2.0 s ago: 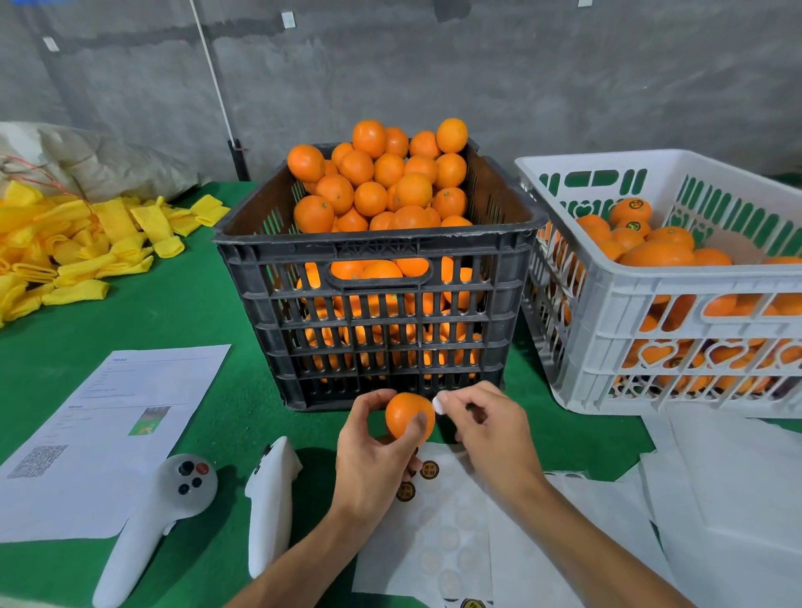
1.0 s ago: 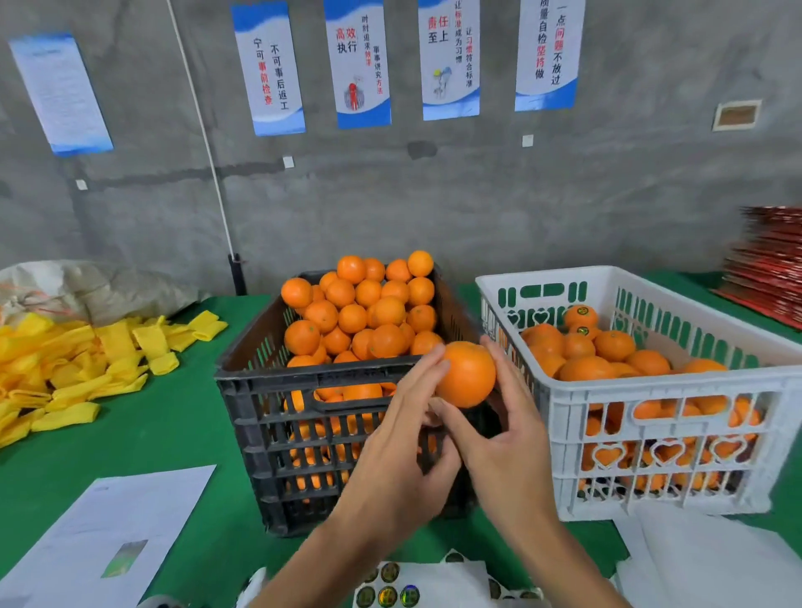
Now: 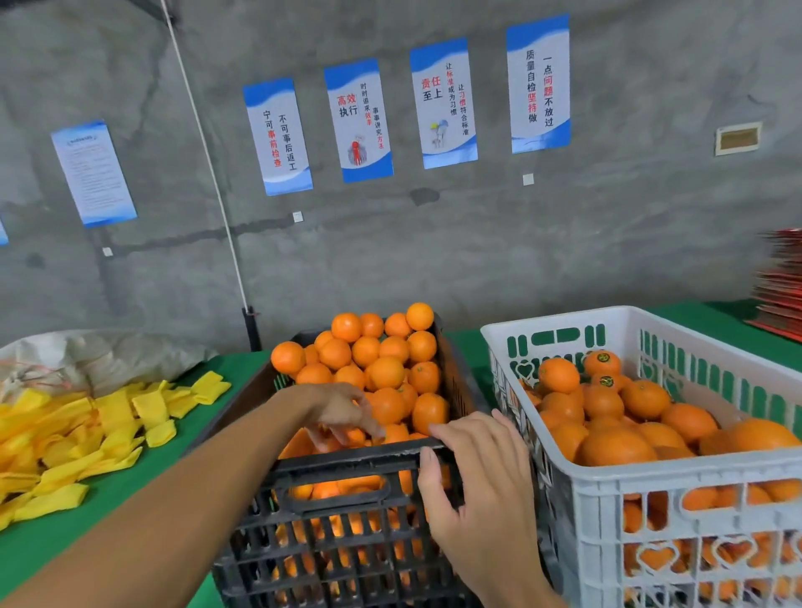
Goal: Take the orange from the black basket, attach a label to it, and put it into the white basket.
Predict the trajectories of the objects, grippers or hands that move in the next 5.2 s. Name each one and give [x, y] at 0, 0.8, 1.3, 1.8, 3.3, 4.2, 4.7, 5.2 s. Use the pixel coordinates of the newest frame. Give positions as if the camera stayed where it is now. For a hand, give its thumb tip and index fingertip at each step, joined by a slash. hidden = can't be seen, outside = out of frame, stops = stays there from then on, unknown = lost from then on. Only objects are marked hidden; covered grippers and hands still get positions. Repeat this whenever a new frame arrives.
orange: hidden [378, 403] [372, 524] outside outside outside stops
left hand: [386, 439]/[370, 420] [406, 391]/[370, 369] [389, 564]/[352, 487] outside outside outside outside outside
right hand: [431, 452]/[434, 432] [432, 451]/[434, 431] [384, 568]/[415, 484] outside outside outside outside outside

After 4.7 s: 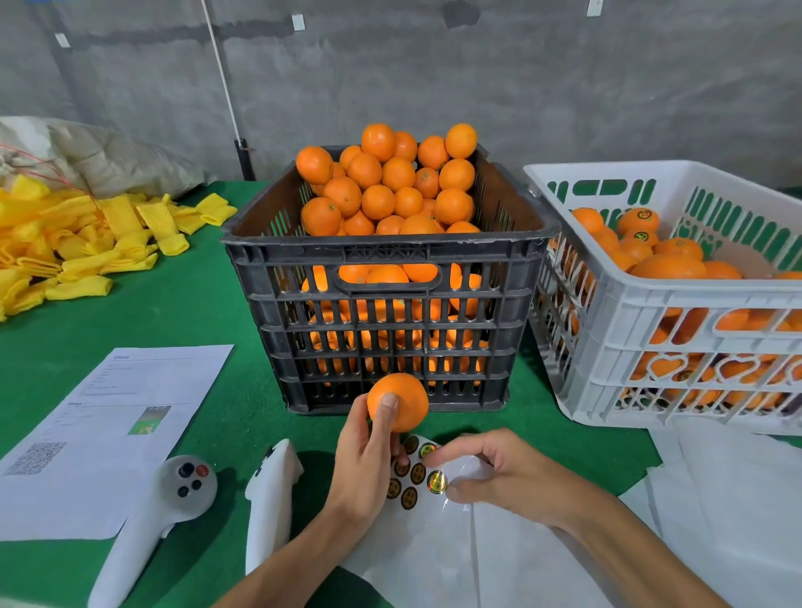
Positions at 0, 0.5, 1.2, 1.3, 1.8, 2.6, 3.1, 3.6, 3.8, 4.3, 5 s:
orange: [397, 402] [400, 405] [403, 406] [403, 407] [405, 408] [421, 423] [425, 426] [426, 428] [426, 428] [427, 428] [436, 437]
partly used sticker sheet: [420, 527] [421, 534] [421, 537] [420, 538] [419, 539] [425, 548] [424, 552] [422, 555] [421, 554] [437, 544] [429, 546]
round holographic sticker: [436, 481] [436, 481] [434, 490] [435, 489] [436, 492] [436, 498] [436, 500] [438, 499] [436, 499] [451, 489] [452, 434]
left hand: [390, 401]/[405, 399] [393, 398]/[403, 408] [395, 399]/[404, 408] [395, 400]/[404, 411] [398, 403]/[404, 405] [423, 415]/[411, 406] [428, 418]/[415, 410] [429, 419]/[415, 411] [430, 420]/[416, 411] [430, 419]/[416, 412] [451, 445]/[432, 408]
right hand: [445, 484]/[423, 458] [455, 492]/[417, 470] [435, 482]/[418, 469] [443, 487]/[418, 471] [443, 491]/[419, 470] [444, 492]/[421, 473] [437, 496]/[423, 488] [435, 495]/[417, 479] [432, 495]/[418, 485] [444, 475]/[437, 478] [487, 383]/[443, 409]

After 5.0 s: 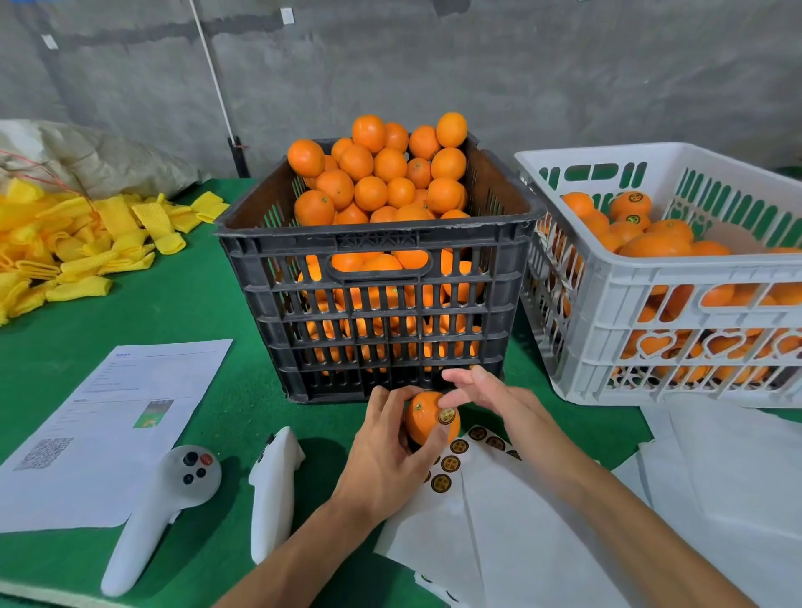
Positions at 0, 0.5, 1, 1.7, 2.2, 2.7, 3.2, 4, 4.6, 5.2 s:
orange: [431, 419] [428, 415] [425, 418] [438, 316] [571, 169] [663, 236] stops
orange: hidden hidden hidden hidden hidden hidden hidden [449, 346] [421, 407] [419, 405]
round holographic sticker: [446, 415] [431, 405] [425, 409] [445, 313] [618, 116] [720, 162] hidden hidden hidden hidden
left hand: [446, 426]/[427, 392] [423, 403]/[417, 385] [425, 404]/[418, 397] [439, 289]/[432, 266] [624, 114]/[595, 78] [443, 220]/[437, 189] [419, 250]/[433, 242] [482, 364]/[461, 311] [432, 401]/[424, 387] [424, 397]/[420, 384]
right hand: [479, 364]/[438, 391] [456, 385]/[423, 390] [433, 447]/[421, 387] [445, 349]/[453, 283] [599, 171]/[656, 89] [534, 193]/[523, 170] [507, 202]/[502, 234] [478, 312]/[457, 311] [444, 475]/[449, 437] [461, 459]/[438, 437]

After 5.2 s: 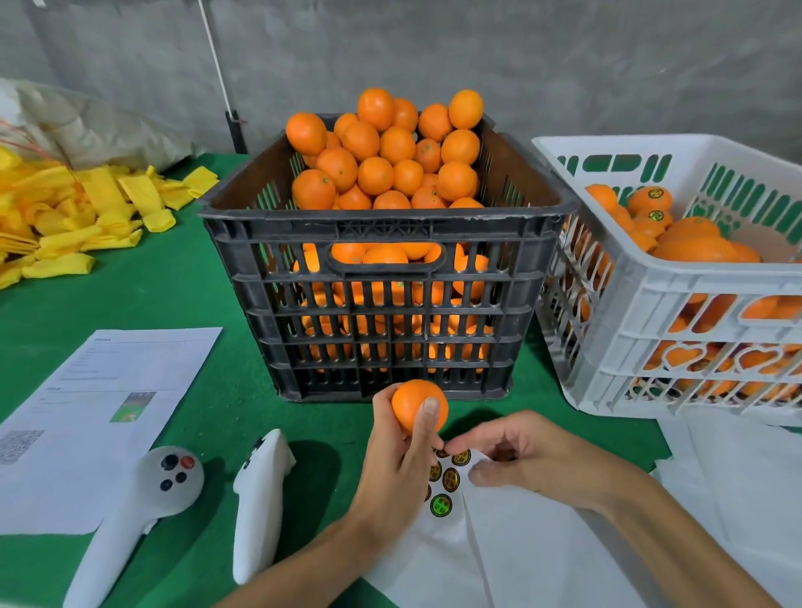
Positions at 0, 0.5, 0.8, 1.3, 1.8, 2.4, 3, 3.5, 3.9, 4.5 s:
orange: [420, 407] [429, 413] [439, 421] [426, 405] [522, 266] [602, 197] stops
orange: [335, 169] [335, 169] [335, 169] [335, 169] [335, 169] [335, 169] [359, 171] [443, 249] [423, 408] [414, 400]
partly used sticker sheet: [426, 539] [432, 542] [449, 506] stops
blank white backing sheet: [545, 548] [545, 548] [545, 548] [545, 548] [545, 548] [545, 548] [545, 548] [545, 548] [545, 548] [599, 537]
round holographic sticker: [461, 456] [461, 452] [476, 395] hidden hidden hidden hidden hidden hidden hidden
left hand: [430, 408]/[424, 390] [445, 416]/[429, 394] [459, 422]/[443, 397] [463, 422]/[432, 368] [518, 294]/[560, 191] [351, 223]/[337, 191] [370, 185]/[381, 158] [468, 289]/[457, 196] [446, 413]/[417, 377] [435, 413]/[408, 372]
right hand: [466, 474]/[442, 449] [463, 446]/[451, 453] [480, 388]/[475, 399] [465, 399]/[444, 387] [533, 273]/[608, 192] [533, 193]/[510, 217] [546, 185]/[527, 224] [479, 294]/[502, 224] [473, 428]/[468, 433] [508, 438]/[491, 400]

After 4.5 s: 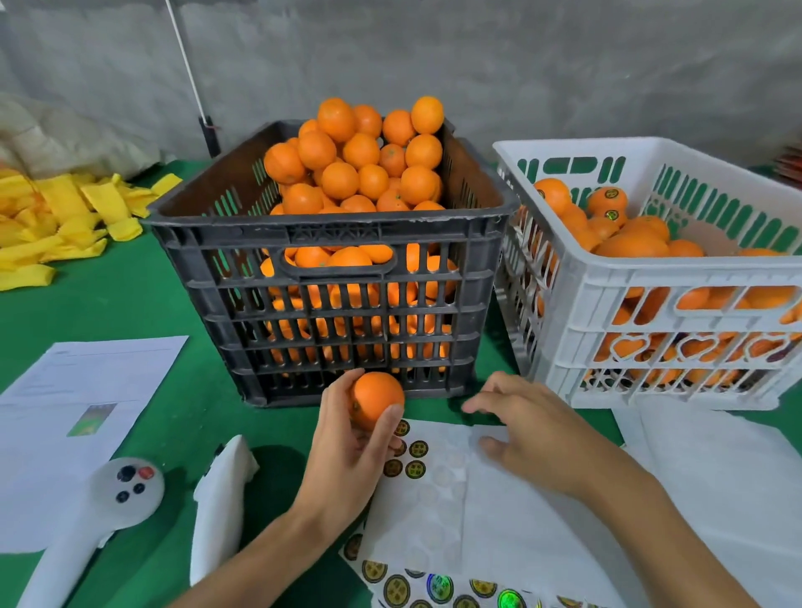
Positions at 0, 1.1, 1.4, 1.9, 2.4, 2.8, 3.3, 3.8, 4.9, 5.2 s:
orange: [376, 400] [396, 406] [443, 397] [517, 400] [369, 413] [370, 427] [368, 425] [375, 429] stops
partly used sticker sheet: [416, 499] [416, 499] [416, 499] [416, 499] [442, 500] [432, 508] [431, 509] [436, 511] stops
blank white backing sheet: [539, 520] [504, 506] [530, 503] [671, 519] stops
left hand: [395, 412]/[369, 372] [414, 429]/[385, 374] [463, 422]/[437, 361] [558, 432]/[530, 366] [369, 404]/[372, 397] [363, 415]/[368, 402] [358, 414]/[365, 401] [369, 419]/[372, 404] [375, 420]/[375, 408] [375, 422]/[374, 407]
right hand: [468, 432]/[453, 397] [483, 378]/[477, 389] [507, 375]/[497, 383] [641, 374]/[641, 387] [407, 477]/[403, 436] [397, 483]/[390, 453] [395, 496]/[402, 474] [407, 471]/[397, 464] [403, 483]/[395, 471] [402, 483]/[397, 472]

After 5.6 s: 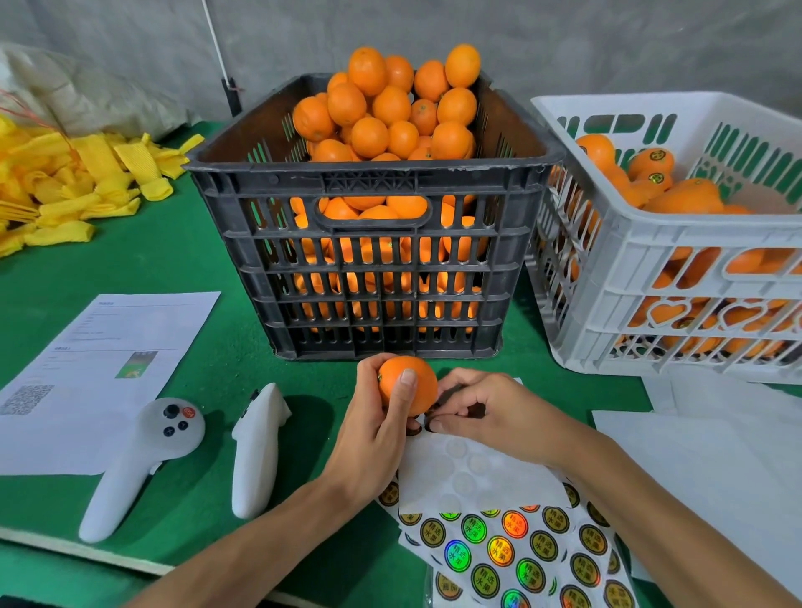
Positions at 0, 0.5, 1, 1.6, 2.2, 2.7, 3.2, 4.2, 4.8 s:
orange: [407, 385] [406, 385] [402, 382] [583, 142] [751, 201] stops
orange: hidden hidden hidden hidden [392, 163] [387, 160] [409, 194] [369, 362] [380, 365]
partly used sticker sheet: [461, 465] [460, 465] [455, 413] [455, 413] [455, 413] [455, 413] [455, 413] [454, 459] [445, 461]
round holographic sticker: [429, 424] [425, 420] [429, 358] hidden hidden hidden hidden hidden hidden
left hand: [406, 375]/[402, 364] [405, 374]/[404, 362] [397, 371]/[402, 362] [617, 70]/[609, 10] [390, 196]/[391, 167] [379, 177]/[395, 163] [436, 239]/[383, 149] [395, 358]/[366, 336] [409, 370]/[372, 336]
right hand: [431, 428]/[426, 425] [431, 426]/[429, 428] [441, 361]/[423, 369] [616, 130]/[718, 34] [490, 142]/[474, 162] [490, 150]/[483, 174] [423, 201]/[441, 139] [416, 415]/[420, 397] [415, 405]/[440, 392]

